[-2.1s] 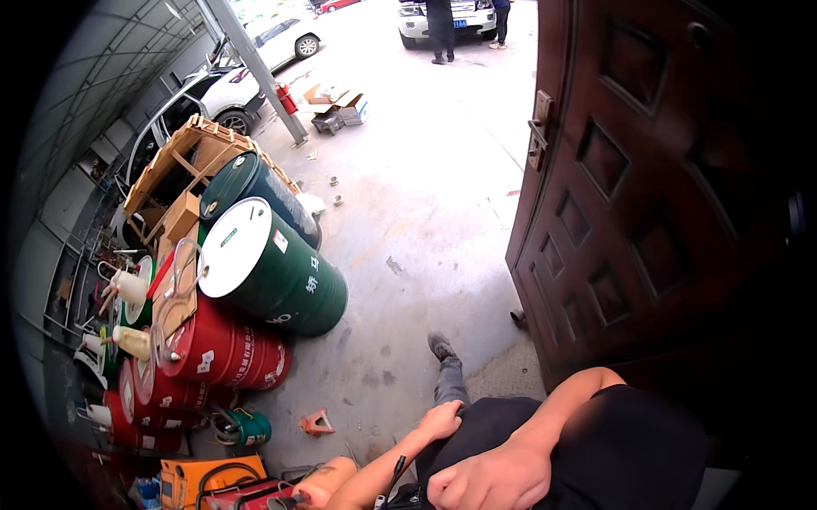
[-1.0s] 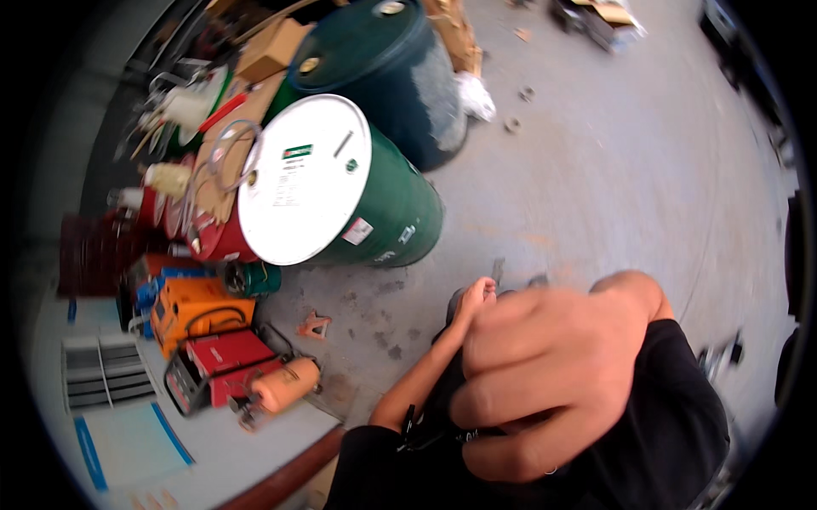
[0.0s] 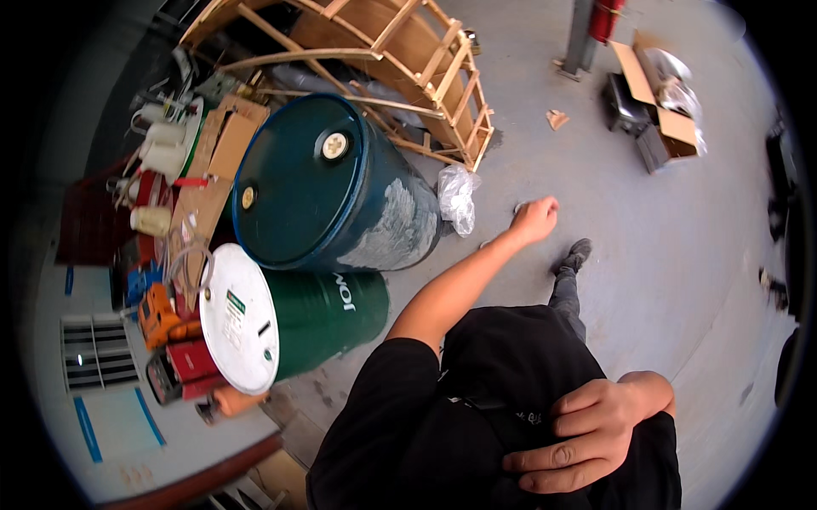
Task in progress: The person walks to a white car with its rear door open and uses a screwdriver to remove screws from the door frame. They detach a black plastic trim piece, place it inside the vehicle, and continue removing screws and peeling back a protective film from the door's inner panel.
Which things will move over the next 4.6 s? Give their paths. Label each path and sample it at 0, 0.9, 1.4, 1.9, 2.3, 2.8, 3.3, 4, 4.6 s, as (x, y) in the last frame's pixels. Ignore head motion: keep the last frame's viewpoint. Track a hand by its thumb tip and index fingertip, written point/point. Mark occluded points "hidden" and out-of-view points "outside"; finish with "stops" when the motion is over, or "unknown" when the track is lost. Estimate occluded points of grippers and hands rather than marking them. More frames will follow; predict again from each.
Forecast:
left hand: (549, 218)/(547, 212) (512, 327)/(503, 333) (501, 345)/(490, 348) (489, 347)/(487, 348) (457, 355)/(458, 357) (453, 376)/(459, 380) (474, 372)/(480, 376) (503, 341)/(503, 343) (516, 266)/(509, 271)
right hand: (546, 463)/(524, 472) (734, 145)/(738, 157) (732, 155)/(737, 167) (630, 135)/(629, 148) (392, 184)/(392, 195) (365, 208)/(368, 220) (401, 208)/(408, 223) (449, 146)/(448, 159) (711, 146)/(717, 155)

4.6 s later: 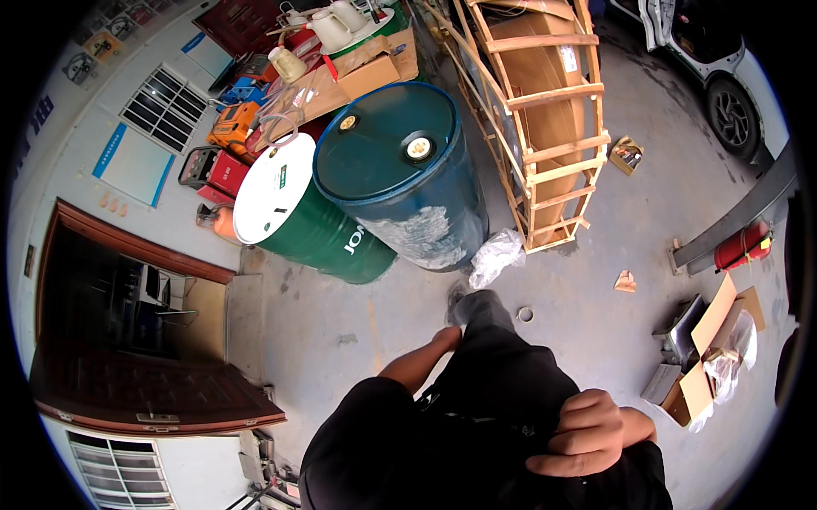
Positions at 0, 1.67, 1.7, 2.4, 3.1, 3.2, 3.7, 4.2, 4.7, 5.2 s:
left hand: (462, 342)/(456, 339) (568, 284)/(566, 287) (565, 285)/(563, 287) (643, 254)/(637, 255) (645, 163)/(642, 166) (646, 168)/(644, 170) (656, 150)/(653, 160) (689, 126)/(689, 131) (703, 118)/(704, 126) (708, 100)/(704, 102)
right hand: (552, 451)/(535, 459) (734, 217)/(731, 215) (736, 213)/(734, 211) (761, 171)/(763, 168) (709, 104)/(701, 96) (702, 97)/(694, 86) (670, 116)/(668, 120) (689, 133)/(687, 136) (721, 141)/(719, 148) (727, 125)/(725, 127)

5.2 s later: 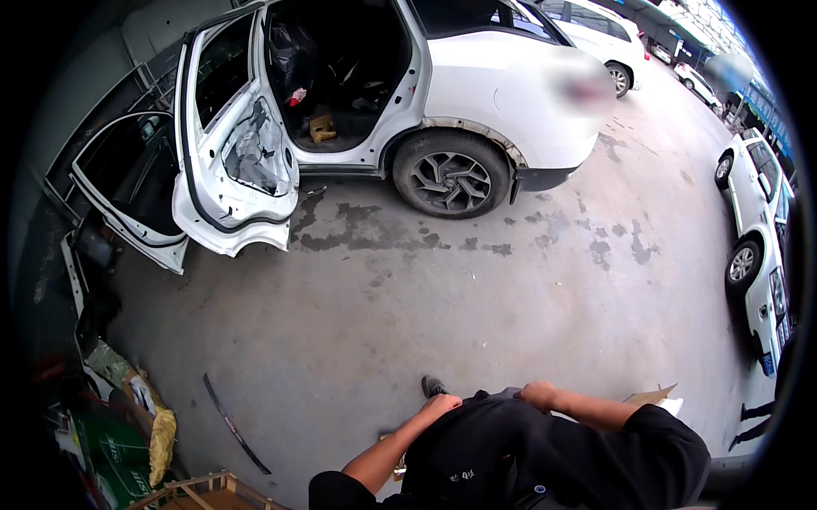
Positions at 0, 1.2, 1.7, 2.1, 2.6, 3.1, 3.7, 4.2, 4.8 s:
green-handled screwdriver: hidden hidden hidden hidden hidden hidden (303, 96) (238, 105) (234, 100)
left hand: (464, 408)/(457, 410) (398, 300)/(407, 307) (370, 308)/(375, 326) (299, 220)/(301, 226) (325, 242)/(327, 249) (345, 211)/(348, 218) (255, 117)/(255, 119) (212, 107)/(217, 105) (205, 106)/(211, 101)
right hand: (526, 412)/(519, 406) (476, 219)/(480, 227) (401, 228)/(408, 232) (376, 177)/(382, 183) (384, 112)/(387, 117) (404, 118)/(410, 118) (313, 91)/(308, 101) (266, 109)/(253, 103) (260, 103)/(248, 95)

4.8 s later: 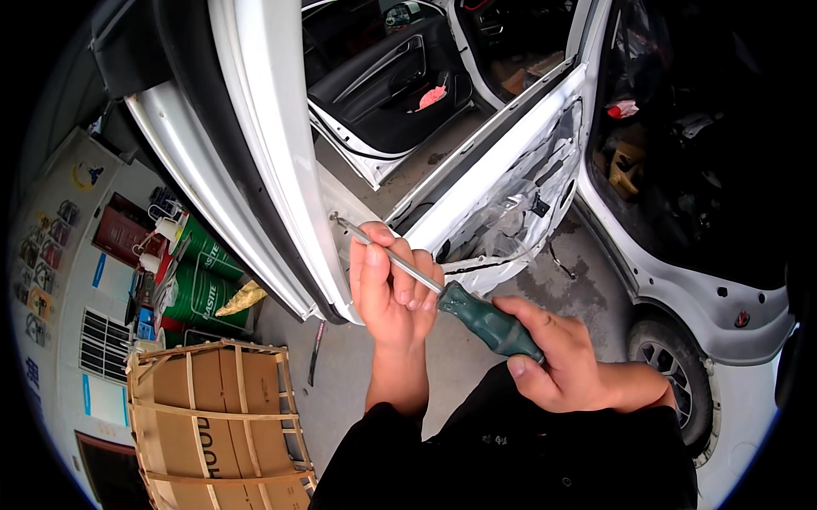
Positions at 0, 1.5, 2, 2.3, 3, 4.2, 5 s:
green-handled screwdriver: (451, 297) (448, 296) (461, 283) (454, 274) (455, 243) (379, 270) (388, 279)
small metal screw: (334, 217) (336, 213) hidden hidden hidden (307, 193) (310, 189)
left hand: (366, 247)/(386, 242) (366, 241)/(388, 239) (381, 229)/(401, 224) (403, 264)/(431, 244) (373, 249)/(396, 228) (364, 279)/(399, 245) (379, 257)/(383, 248)
right hand: (510, 357)/(504, 298) (506, 358)/(500, 299) (514, 332)/(494, 292) (502, 319)/(486, 285) (486, 300)/(493, 258) (404, 331)/(411, 281) (398, 343)/(410, 286)

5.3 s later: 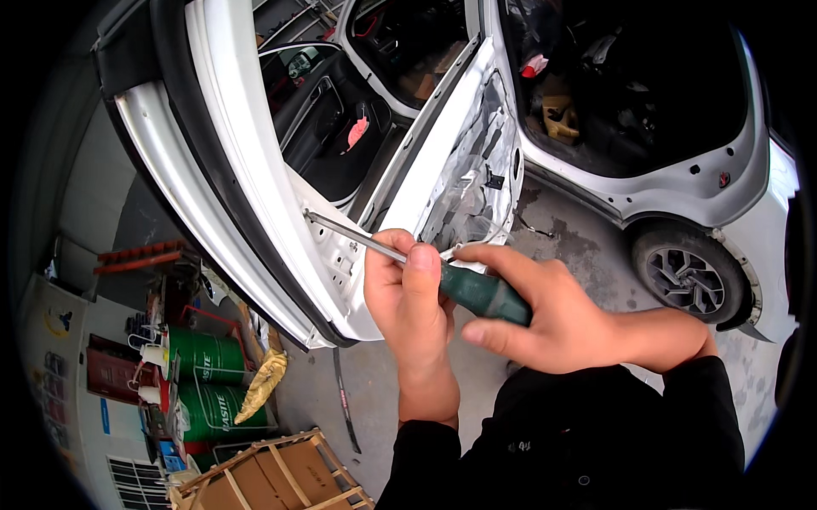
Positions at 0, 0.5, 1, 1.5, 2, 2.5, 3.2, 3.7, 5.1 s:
green-handled screwdriver: (434, 273) (424, 263) (424, 255) (450, 259) (471, 238) (480, 242) (487, 246) (488, 254) (484, 258)
left hand: (417, 245)/(413, 242) (263, 161)/(316, 152) (287, 182)/(312, 187) (297, 175)/(336, 180) (310, 155)/(333, 162) (306, 166)/(339, 172) (316, 165)/(345, 170) (322, 163)/(348, 170) (321, 167)/(338, 175)
right hand: (474, 324)/(461, 270) (467, 323)/(459, 272) (456, 301)/(465, 270) (486, 309)/(483, 254) (502, 285)/(508, 239) (516, 285)/(521, 232) (533, 295)/(515, 264) (525, 317)/(519, 261) (523, 315)/(530, 239)

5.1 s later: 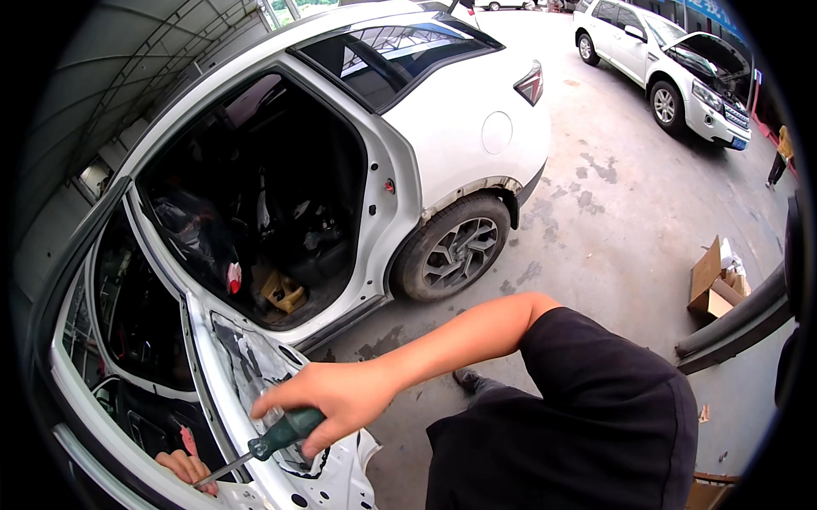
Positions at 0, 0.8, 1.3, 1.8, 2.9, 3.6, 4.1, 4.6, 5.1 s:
green-handled screwdriver: (258, 448) (258, 448) (261, 450) (258, 449) (257, 448) (277, 445) (276, 427) (276, 431) (261, 410)
left hand: (170, 476)/(183, 475) (167, 478)/(183, 477) (162, 479)/(175, 478) (154, 472)/(164, 486) (171, 486)/(187, 481) (181, 468)/(193, 469) (176, 480)/(194, 466) (170, 477)/(192, 472) (168, 479)/(190, 477)
right hand: (310, 448)/(266, 416) (309, 448)/(271, 418) (315, 443)/(288, 413) (307, 440)/(287, 405) (311, 440)/(288, 417) (323, 425)/(299, 398) (328, 411)/(308, 386) (334, 418)/(313, 382) (261, 428)/(244, 408)

